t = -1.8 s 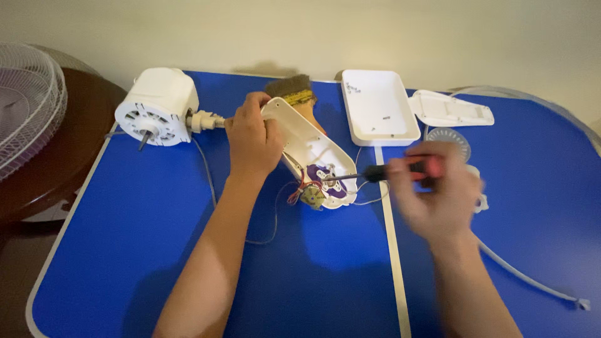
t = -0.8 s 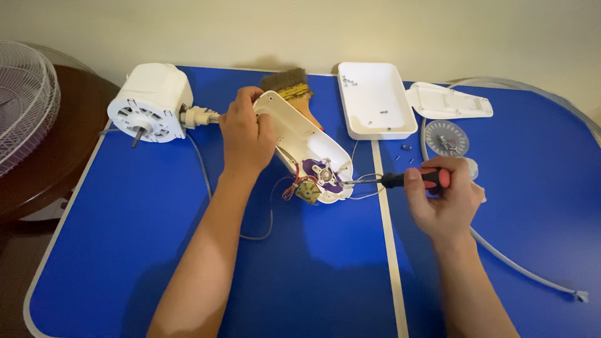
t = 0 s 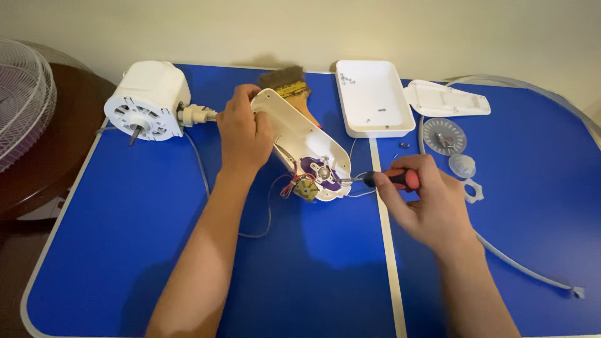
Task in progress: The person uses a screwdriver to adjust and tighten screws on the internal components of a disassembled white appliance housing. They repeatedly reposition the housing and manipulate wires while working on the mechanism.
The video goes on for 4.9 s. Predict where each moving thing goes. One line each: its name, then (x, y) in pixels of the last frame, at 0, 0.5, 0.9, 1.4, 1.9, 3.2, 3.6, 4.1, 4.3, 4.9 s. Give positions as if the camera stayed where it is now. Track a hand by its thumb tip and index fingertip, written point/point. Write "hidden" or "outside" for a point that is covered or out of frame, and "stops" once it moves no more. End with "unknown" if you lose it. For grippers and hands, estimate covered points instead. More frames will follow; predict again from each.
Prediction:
white plastic fan housing: (301, 145) (300, 144) (301, 143) (288, 155) (283, 149) (286, 154) (284, 154) stops
red and black screwdriver: (379, 179) (380, 177) (422, 148) (361, 147) hidden (337, 143) stops
olive rotary switch with wires: (306, 190) (305, 188) (305, 188) (293, 199) stops
left hand: (259, 113)/(258, 92) (257, 112)/(258, 91) (258, 113)/(257, 93) (236, 127)/(241, 104) (221, 127)/(222, 101) (228, 134)/(229, 106) (224, 132)/(227, 103) (224, 129)/(226, 105) (220, 129)/(222, 104) (222, 134)/(219, 105)
right hand: (377, 179)/(396, 166) (379, 167)/(404, 167) (441, 145)/(453, 144) (369, 166)/(372, 154) (341, 194)/(339, 189) (336, 183)/(330, 188) (335, 184)/(328, 186) (336, 186)/(325, 185) (343, 185)/(328, 182) (339, 188)/(330, 187)

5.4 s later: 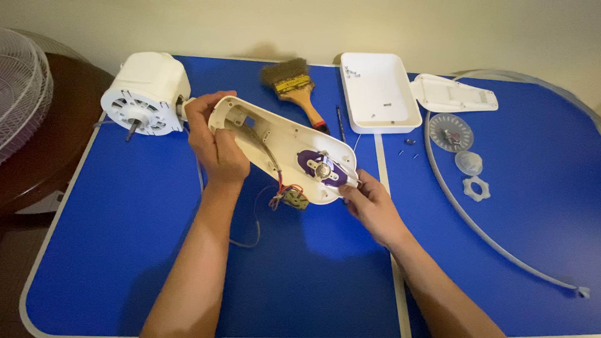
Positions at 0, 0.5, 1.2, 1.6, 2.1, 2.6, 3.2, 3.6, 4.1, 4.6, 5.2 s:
left hand: (221, 125)/(220, 96) (220, 121)/(218, 96) (230, 127)/(230, 100) (227, 126)/(228, 98) (225, 126)/(225, 97) (223, 120)/(222, 96) (223, 120)/(221, 95) (236, 124)/(240, 103) (240, 127)/(244, 104) stops
right hand: (342, 189)/(338, 186) (345, 183)/(343, 185) (342, 182)/(336, 185) (343, 184)/(334, 182) (347, 188)/(335, 182) (343, 194)/(336, 187) (347, 190)/(338, 179) (334, 196)/(333, 182) (322, 221)/(311, 205) (321, 204)/(323, 197) (340, 184)/(330, 176)

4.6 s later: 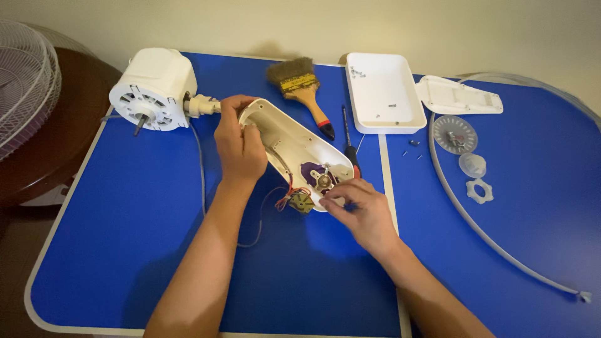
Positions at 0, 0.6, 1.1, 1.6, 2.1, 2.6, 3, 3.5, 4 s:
right hand: (326, 204)/(328, 197) (345, 184)/(335, 175) (347, 180)/(337, 175) (329, 191)/(324, 180) (330, 194)/(326, 181) (327, 195)/(325, 185) (323, 195)/(323, 188) (321, 196)/(319, 187) (326, 197)/(324, 188)

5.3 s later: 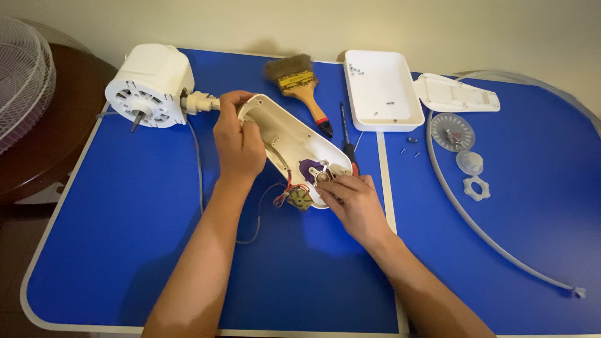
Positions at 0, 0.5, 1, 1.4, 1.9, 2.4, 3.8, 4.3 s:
white plastic fan housing: (295, 148) (296, 148) (297, 144) (299, 144) (300, 148) (306, 144) (296, 150) (296, 149)
olive rotary switch with wires: (300, 198) (300, 198) (305, 192) (310, 191) (336, 170) (333, 172) stops
left hand: (246, 121)/(250, 98) (247, 120)/(251, 96) (251, 115)/(253, 93) (254, 116)/(254, 93) (255, 118)/(254, 93) (292, 129)/(289, 102) (332, 155)/(323, 159) (330, 157)/(326, 160)
right hand: (323, 195)/(320, 186) (327, 193)/(326, 183) (315, 196)/(313, 190) (321, 195)/(319, 189) (346, 171)/(340, 170) (342, 174)/(342, 169) (343, 188)/(338, 183) (343, 180)/(336, 178)

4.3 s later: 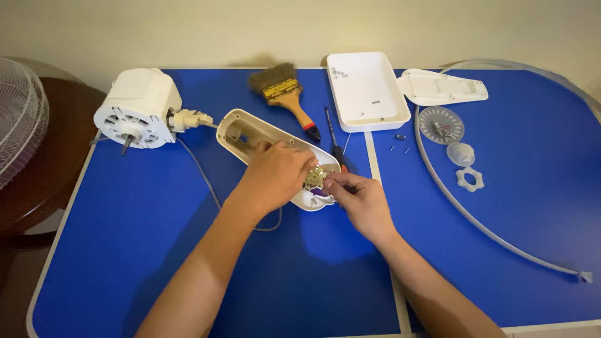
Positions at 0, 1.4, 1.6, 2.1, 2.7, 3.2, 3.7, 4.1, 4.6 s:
olive rotary switch with wires: (316, 177) (314, 174) (314, 172) (309, 171) (306, 170) (301, 165) (295, 150) stops
left hand: (313, 162)/(310, 166) (311, 157)/(308, 160) (311, 156)/(308, 159) (308, 154)/(305, 157) (302, 156)/(300, 157) (293, 149)/(296, 146) (285, 138)/(286, 131) (287, 134)/(287, 134) (289, 134)/(289, 131)
right hand: (330, 184)/(324, 182) (349, 196)/(349, 189) (350, 198)/(349, 189) (365, 186)/(371, 183) (332, 199)/(338, 185) (343, 189)/(343, 195) (343, 186)/(347, 190) (346, 188)/(351, 187) (350, 193)/(357, 193)

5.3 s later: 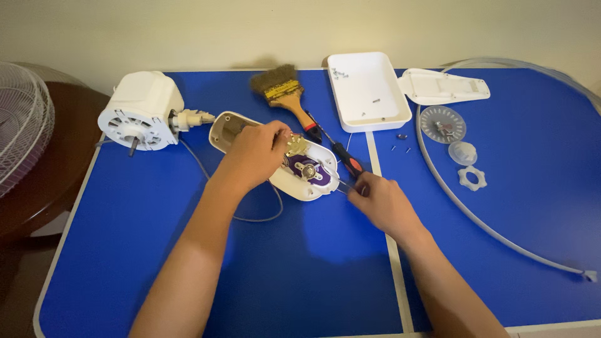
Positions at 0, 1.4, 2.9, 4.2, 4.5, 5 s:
olive rotary switch with wires: (296, 146) (297, 142) (298, 143) (311, 173) stops
left hand: (285, 134)/(287, 132) (287, 131)/(288, 133) (289, 131)/(289, 134) (314, 161)/(308, 159) stops
right hand: (349, 193)/(358, 190) (309, 181)/(311, 167) (330, 160)/(332, 149) (331, 160)/(329, 160) (332, 161)/(329, 160) (315, 176)/(321, 160)

